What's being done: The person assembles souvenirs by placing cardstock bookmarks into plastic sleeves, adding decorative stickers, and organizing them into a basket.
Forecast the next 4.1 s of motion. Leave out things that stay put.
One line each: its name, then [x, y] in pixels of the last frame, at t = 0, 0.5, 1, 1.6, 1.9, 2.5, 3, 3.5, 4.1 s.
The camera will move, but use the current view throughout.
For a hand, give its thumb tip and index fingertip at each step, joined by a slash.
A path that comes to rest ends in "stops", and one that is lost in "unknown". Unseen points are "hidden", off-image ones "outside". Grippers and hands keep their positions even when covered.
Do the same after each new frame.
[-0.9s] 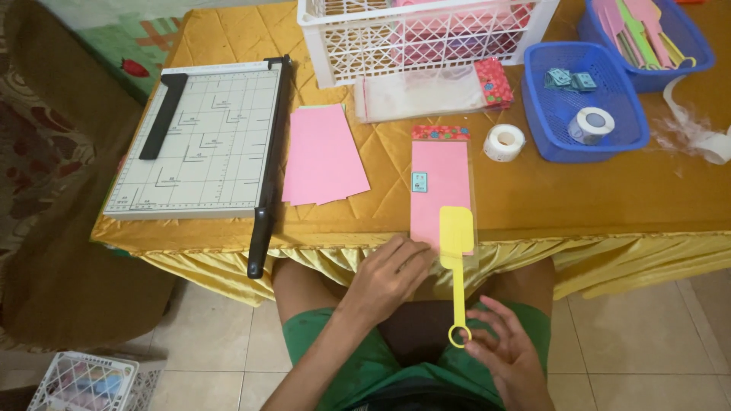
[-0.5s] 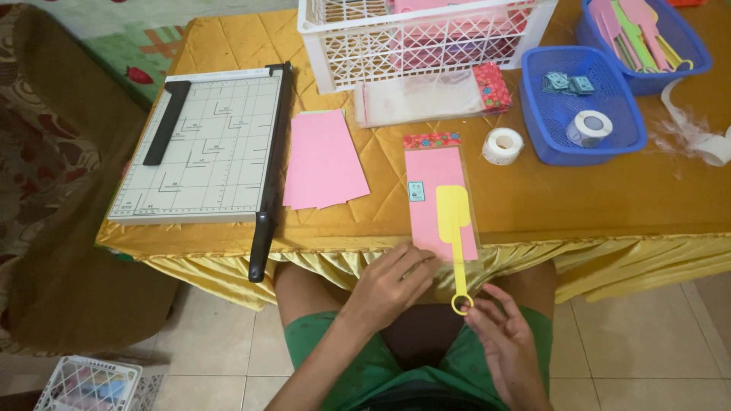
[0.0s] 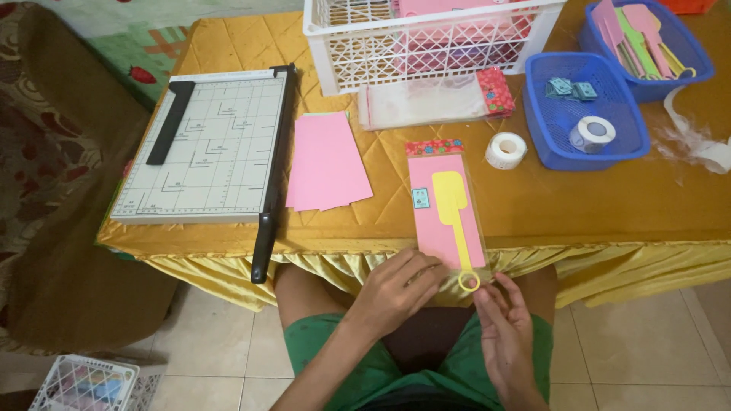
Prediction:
yellow spatula-shaped bookmark: [455, 220] [452, 211] [451, 206] [450, 204] [445, 202] [448, 204] [453, 204] [451, 215] [452, 204]
right hand: [485, 296]/[495, 275] [474, 286]/[496, 264] [463, 276]/[488, 249] [474, 276]/[468, 282] [471, 271]/[462, 274] [467, 279]/[460, 284] [472, 273]/[474, 268] [464, 272]/[458, 256] [453, 261]/[443, 266]

